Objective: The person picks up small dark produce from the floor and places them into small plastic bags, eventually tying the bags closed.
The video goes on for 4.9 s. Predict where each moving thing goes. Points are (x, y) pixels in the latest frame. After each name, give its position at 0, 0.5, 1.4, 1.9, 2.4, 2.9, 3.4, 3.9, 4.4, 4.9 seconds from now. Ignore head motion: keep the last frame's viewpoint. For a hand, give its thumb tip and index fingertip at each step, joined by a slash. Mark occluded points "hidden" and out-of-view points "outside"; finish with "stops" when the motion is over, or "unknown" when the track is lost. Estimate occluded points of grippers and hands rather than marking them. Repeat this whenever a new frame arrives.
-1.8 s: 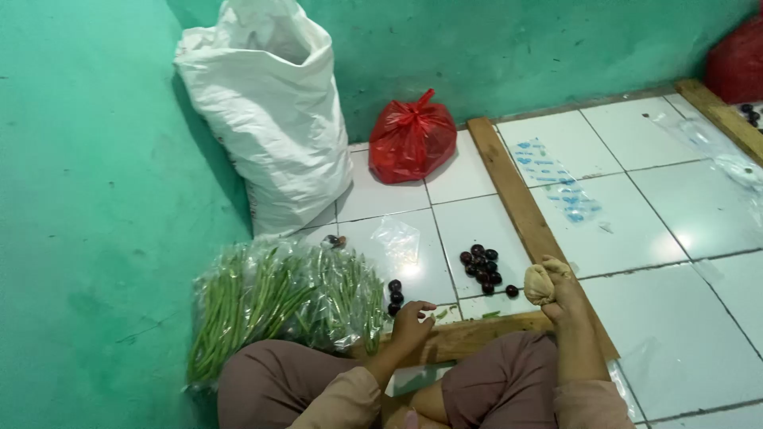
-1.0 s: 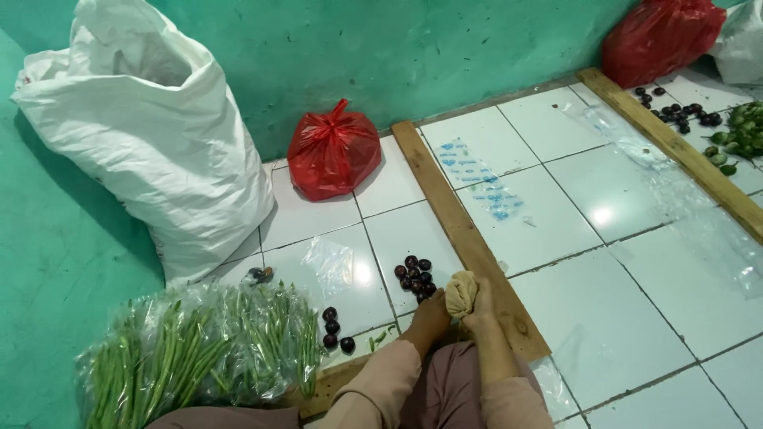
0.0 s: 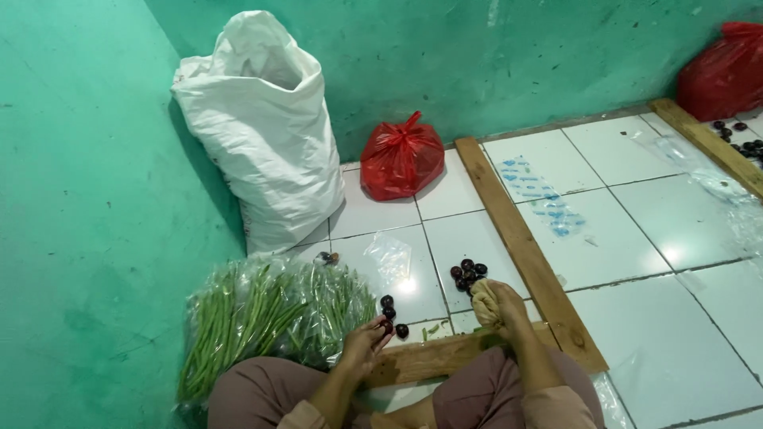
beige cloth: (484, 303) (391, 339) (421, 324) (396, 346) (412, 340) (407, 344) (411, 337) (408, 343) (413, 339) (424, 333)
small dark round fruit: (387, 325) (391, 329) (396, 334) (396, 335) (396, 335) hidden hidden hidden hidden (368, 326)
left hand: (382, 332)/(383, 317) (388, 349)/(388, 330) (394, 336)/(392, 328) (388, 345)/(389, 333) (392, 338)/(392, 328) (393, 332)/(397, 329) (401, 336)/(405, 330) (391, 333)/(392, 324) (400, 338)/(402, 331) (364, 326)/(362, 325)
right hand: (490, 281)/(485, 284) (389, 345)/(381, 326) (407, 319)/(410, 318) (391, 345)/(382, 321) (403, 325)/(404, 313) (396, 343)/(392, 325) (400, 327)/(401, 323) (393, 336)/(395, 329) (400, 324)/(406, 327) (409, 316)/(421, 318)

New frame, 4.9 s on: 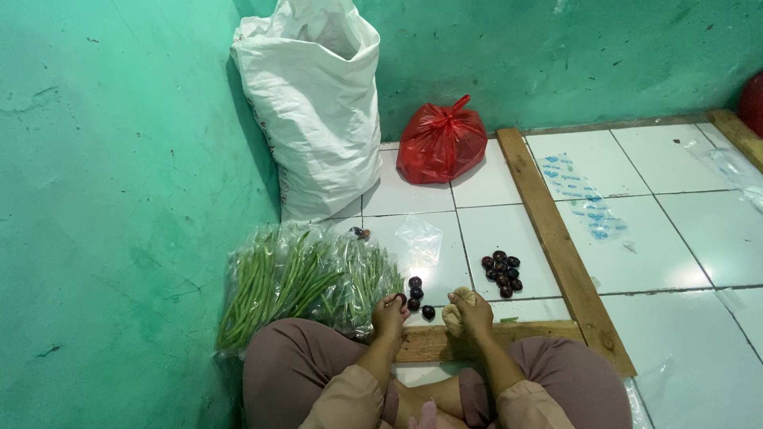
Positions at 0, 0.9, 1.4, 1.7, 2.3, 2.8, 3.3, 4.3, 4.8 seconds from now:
beige cloth: (455, 312) (454, 317) (418, 346) (417, 354) (415, 369) stops
small clear plastic bag: (418, 240) (418, 240) (418, 240) (418, 240) (418, 240) (415, 236) (426, 268) (430, 290) (423, 297)
left hand: (398, 298)/(394, 297) (414, 312)/(413, 308) (404, 305)/(405, 298) (408, 302)/(409, 295) (412, 302)/(412, 293) (415, 299)/(415, 294) (421, 294)/(412, 282) (428, 317)/(423, 292) (415, 297)/(417, 300)
right hand: (445, 294)/(455, 298) (445, 297)/(455, 301) (411, 343)/(420, 330) (400, 371)/(395, 350) (428, 289)/(425, 289) (418, 271)/(420, 259) (442, 268)/(441, 264) (455, 278)/(453, 275) (442, 286)/(446, 290)

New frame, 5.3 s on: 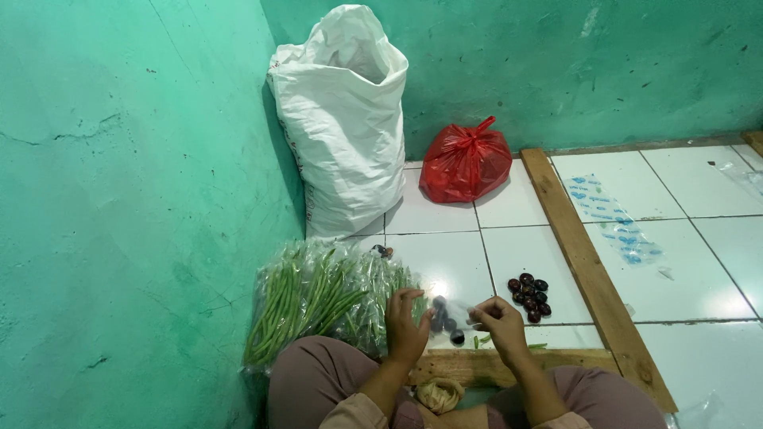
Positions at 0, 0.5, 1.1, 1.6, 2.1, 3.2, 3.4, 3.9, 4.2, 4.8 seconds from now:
small clear plastic bag: (448, 313) (441, 315) (439, 312) (442, 315) (436, 323) (430, 320) (428, 319) (430, 312) stops
left hand: (429, 309)/(422, 295) (448, 324)/(441, 322) (428, 325)/(427, 318) (438, 335)/(438, 317) (420, 331)/(425, 320) (418, 312)/(424, 310) (411, 311)/(421, 306) (415, 310)/(421, 294) stops
right hand: (471, 309)/(476, 314) (444, 332)/(456, 339) (449, 325)/(460, 328) (452, 332)/(454, 319) (442, 335)/(439, 315) (446, 324)/(443, 308) (463, 321)/(462, 310) (454, 343)/(442, 321) (454, 339)/(446, 329) (455, 340)/(448, 326)

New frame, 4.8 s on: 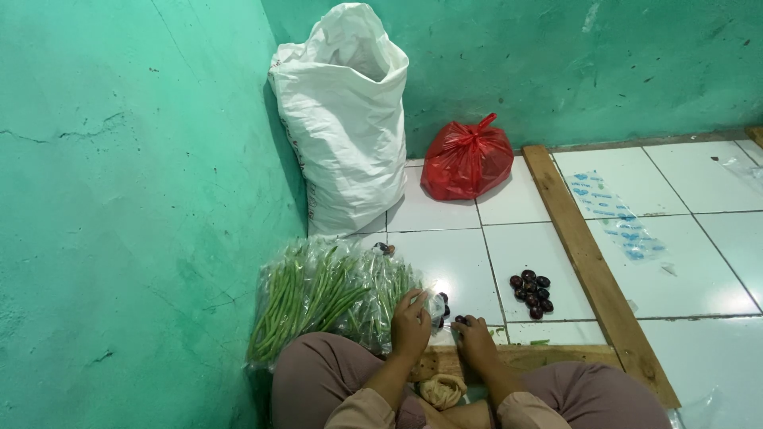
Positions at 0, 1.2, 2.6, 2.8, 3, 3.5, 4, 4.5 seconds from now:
small dark round fruit: (460, 321) (473, 320) (437, 317) (437, 317) (438, 314) hidden hidden hidden
left hand: (422, 309)/(425, 291) (424, 309)/(426, 291) (437, 315)/(445, 299) (435, 315)/(445, 299) (433, 315)/(439, 294) (422, 312)/(423, 288) stops
right hand: (459, 336)/(452, 323) (466, 320)/(461, 311) (439, 319)/(435, 302) (439, 320)/(434, 302) (440, 316)/(436, 301) (450, 315)/(447, 298) (452, 342)/(438, 323) (461, 293)/(466, 280)

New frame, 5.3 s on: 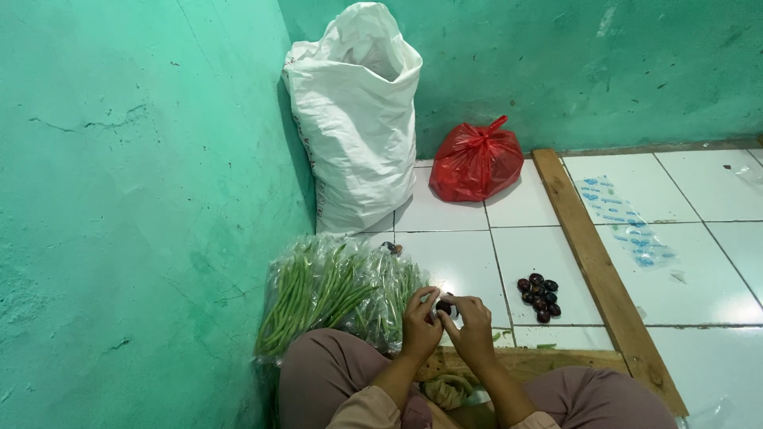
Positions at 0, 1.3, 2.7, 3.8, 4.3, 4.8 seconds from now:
small clear plastic bag: (442, 309) (456, 325) (464, 356) (453, 363) (449, 367) (457, 357)
left hand: (437, 309)/(441, 289) (464, 345)/(462, 316) (471, 349)/(480, 343) (463, 346)/(472, 353) (471, 359)/(468, 371) (464, 350)/(459, 357)
right hand: (440, 314)/(443, 299) (470, 315)/(459, 306) (482, 314)/(488, 317) (548, 292)/(555, 294) (481, 344)/(470, 341) (470, 362)/(480, 362)

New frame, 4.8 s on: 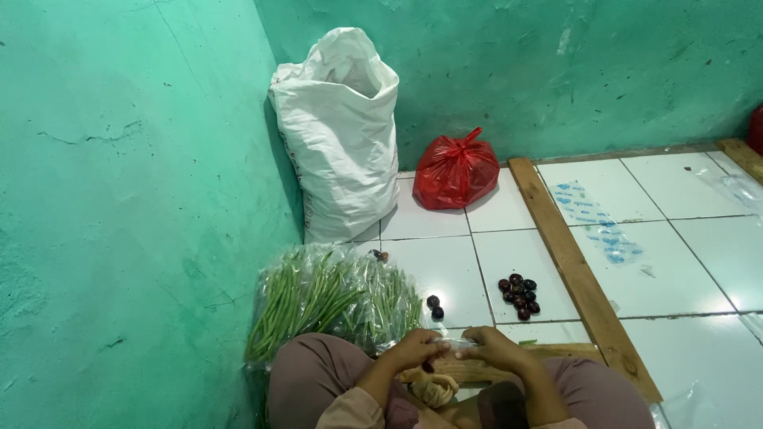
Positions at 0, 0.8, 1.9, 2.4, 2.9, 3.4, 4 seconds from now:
small clear plastic bag: (441, 353) (464, 345) (444, 337) (448, 341) (448, 345) (444, 341) (442, 345)
left hand: (448, 346)/(444, 353) (466, 354)/(464, 313) (435, 334)/(431, 333) (441, 338)/(439, 329) (444, 341)/(438, 341) (434, 331)/(430, 330) (432, 332)/(427, 329)
right hand: (453, 356)/(463, 356) (477, 312)/(470, 323) (445, 323)/(439, 321) (448, 323)/(448, 323) (444, 325)/(450, 333) (438, 332)/(438, 329) (441, 333)/(439, 333)

